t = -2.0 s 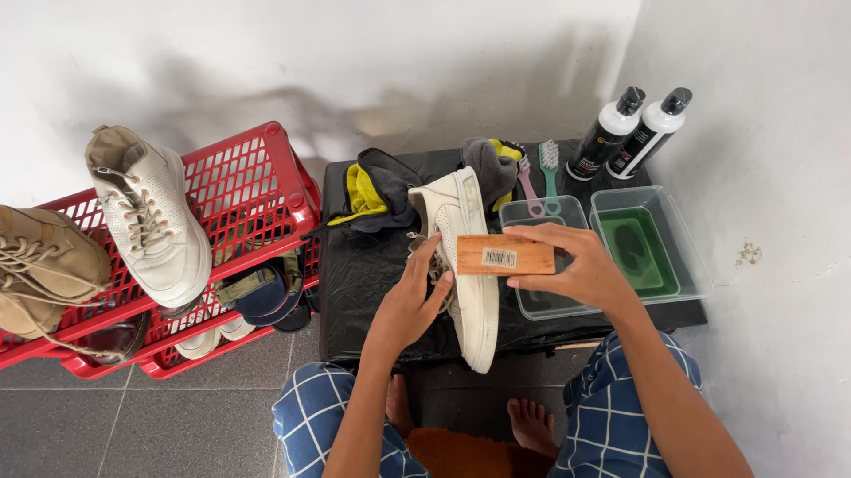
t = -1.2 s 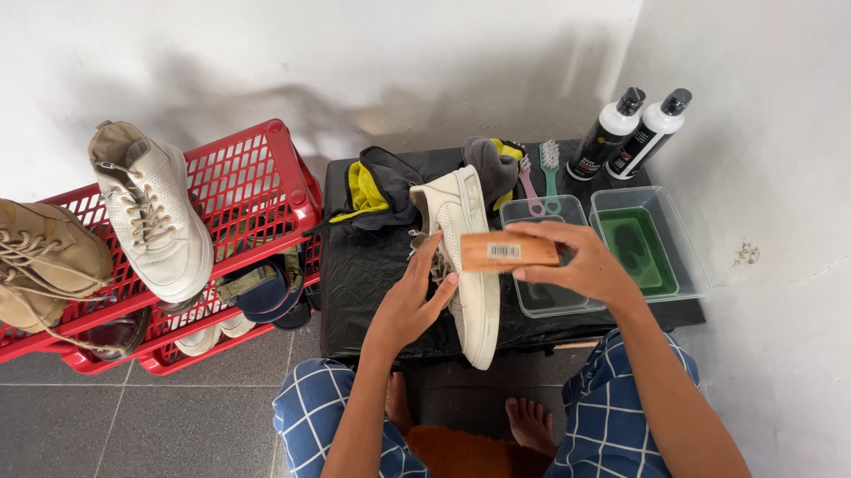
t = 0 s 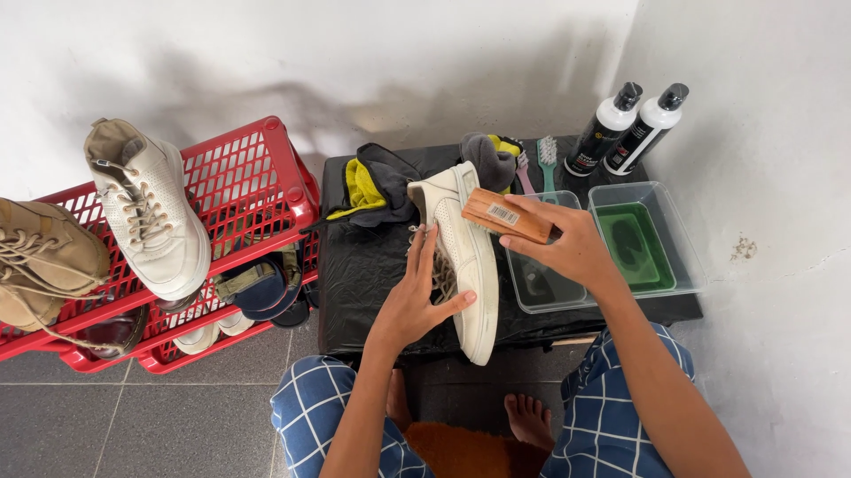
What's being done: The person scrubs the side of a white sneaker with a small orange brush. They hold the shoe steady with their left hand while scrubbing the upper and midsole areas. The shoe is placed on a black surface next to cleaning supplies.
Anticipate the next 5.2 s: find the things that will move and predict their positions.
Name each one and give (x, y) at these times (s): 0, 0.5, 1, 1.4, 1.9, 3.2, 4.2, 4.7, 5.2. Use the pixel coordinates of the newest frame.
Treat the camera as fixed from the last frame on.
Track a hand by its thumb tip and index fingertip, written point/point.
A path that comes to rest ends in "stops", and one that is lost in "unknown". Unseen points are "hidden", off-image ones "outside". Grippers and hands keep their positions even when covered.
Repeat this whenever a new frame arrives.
orange wooden shoe brush: (507, 216) (496, 202) (486, 189) (488, 247) (490, 244) (502, 250) (502, 225) stops
right hand: (504, 242)/(507, 196) (490, 219)/(481, 181) (470, 199)/(467, 171) (471, 264)/(465, 236) (480, 262)/(472, 242) (487, 264)/(478, 247) (490, 229)/(488, 220) (492, 249)/(485, 214) (497, 243)/(491, 227)

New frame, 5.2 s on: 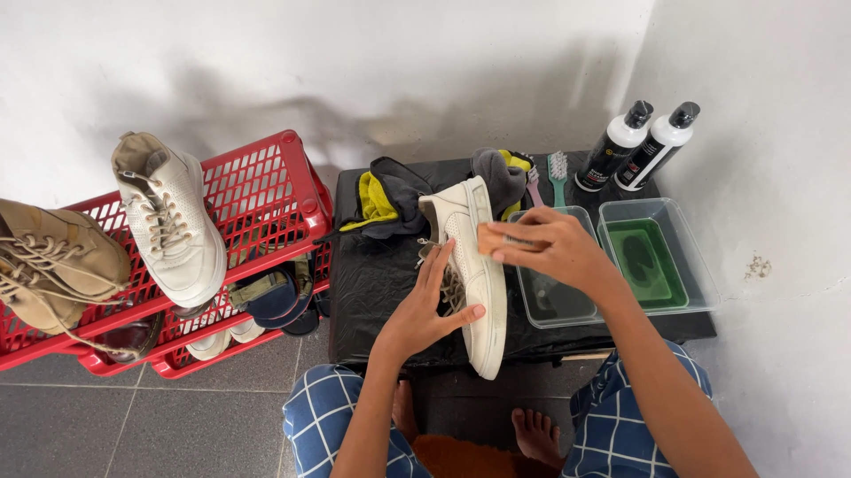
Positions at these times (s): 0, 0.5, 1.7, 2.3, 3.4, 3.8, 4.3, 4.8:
right hand: (506, 256)/(500, 240) (502, 257)/(495, 223) (505, 257)/(497, 227) (500, 252)/(493, 228) (500, 242)/(492, 241) (499, 279)/(489, 239) (492, 246)/(492, 232) (496, 245)/(497, 212)

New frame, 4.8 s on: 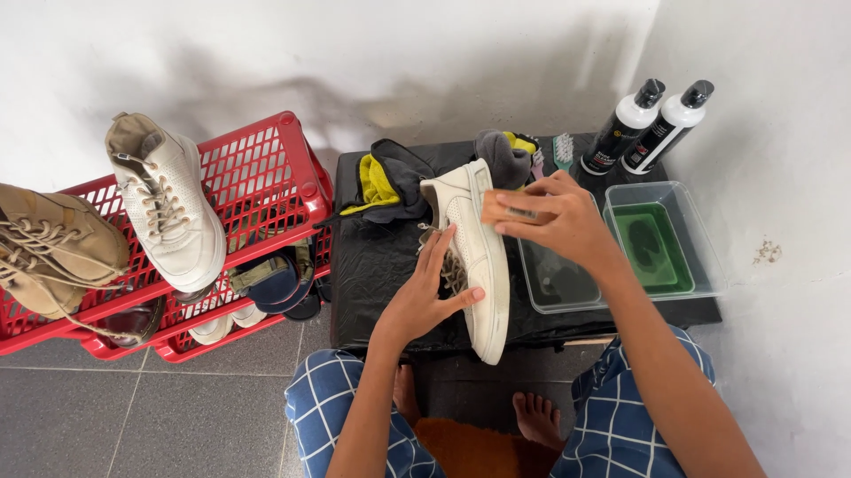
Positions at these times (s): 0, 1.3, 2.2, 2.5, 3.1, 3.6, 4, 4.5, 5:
orange wooden shoe brush: (520, 210) (525, 267) (530, 287) (533, 276) (518, 254) (520, 248) (521, 255) (515, 224) (517, 226)
left hand: (482, 291)/(451, 222) (476, 283)/(450, 225) (472, 278)/(450, 226) stops
right hand: (501, 232)/(503, 199) (513, 289)/(506, 255) (521, 318)/(512, 283) (524, 304)/(516, 270) (502, 273)/(495, 241) (503, 276)/(495, 239) (510, 291)/(498, 243) (499, 252)/(496, 207) (498, 250)/(494, 207)

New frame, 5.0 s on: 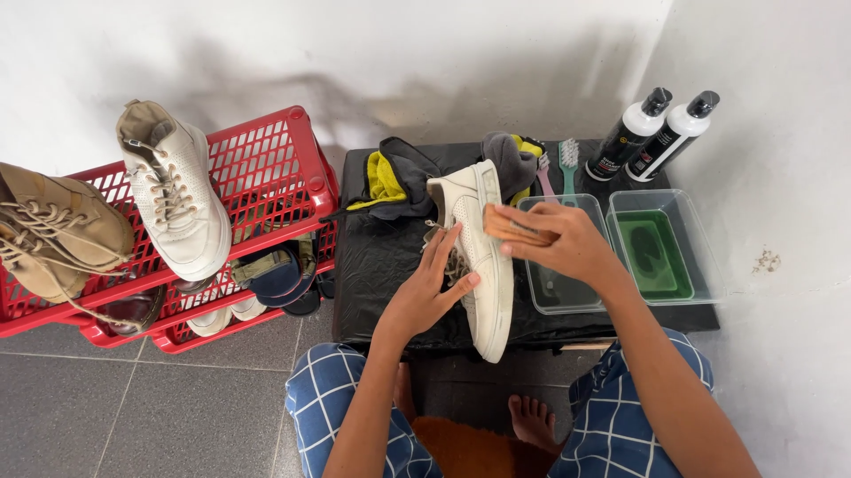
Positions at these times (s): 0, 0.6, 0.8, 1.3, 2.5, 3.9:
orange wooden shoe brush: (521, 227) (523, 226) (516, 214) (521, 224) (526, 246) (519, 214)
left hand: (475, 274)/(454, 224) (476, 273)/(455, 222) (474, 272)/(454, 222) (474, 272)/(455, 222) (475, 269)/(455, 220) (461, 265)/(455, 220)
right hand: (502, 250)/(500, 208) (505, 244)/(504, 206) (498, 226)/(500, 192) (506, 241)/(503, 202) (509, 267)/(499, 227) (505, 236)/(504, 191)

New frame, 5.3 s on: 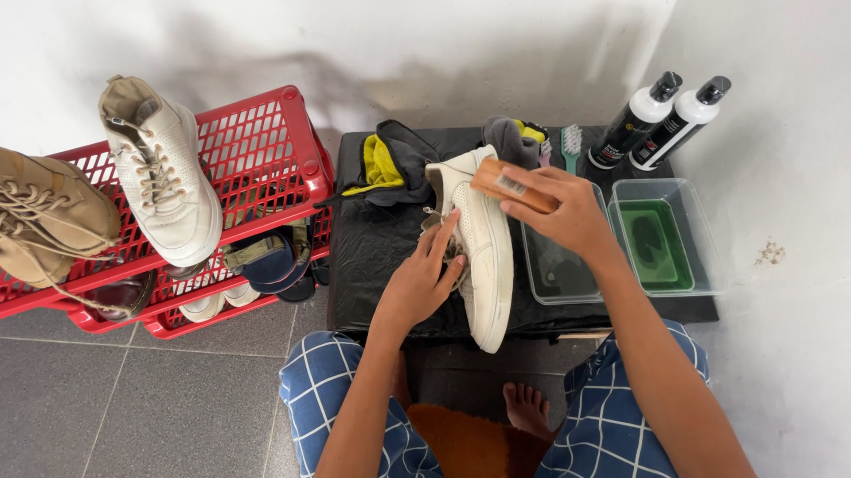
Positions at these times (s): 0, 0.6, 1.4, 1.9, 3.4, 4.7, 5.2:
orange wooden shoe brush: (516, 187) (512, 191) (527, 212) (523, 208) (524, 221) (524, 233) (531, 245)
right hand: (504, 206)/(505, 170) (504, 212)/(502, 175) (522, 235)/(516, 199) (518, 231)/(513, 193) (526, 243)/(513, 207) (522, 261)/(512, 218) (533, 267)/(519, 234)

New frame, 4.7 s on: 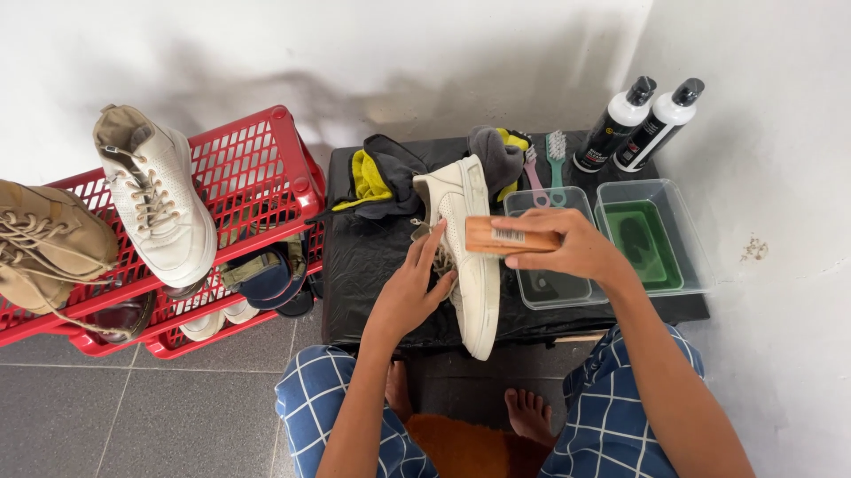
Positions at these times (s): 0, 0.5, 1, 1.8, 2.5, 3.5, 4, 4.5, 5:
right hand: (511, 264)/(499, 222) (522, 270)/(507, 237) (511, 244)/(506, 207) (510, 247)/(505, 215) (508, 251)/(500, 219) (512, 270)/(498, 235) (509, 253)/(500, 217) (503, 272)/(491, 236) (502, 265)/(496, 228)

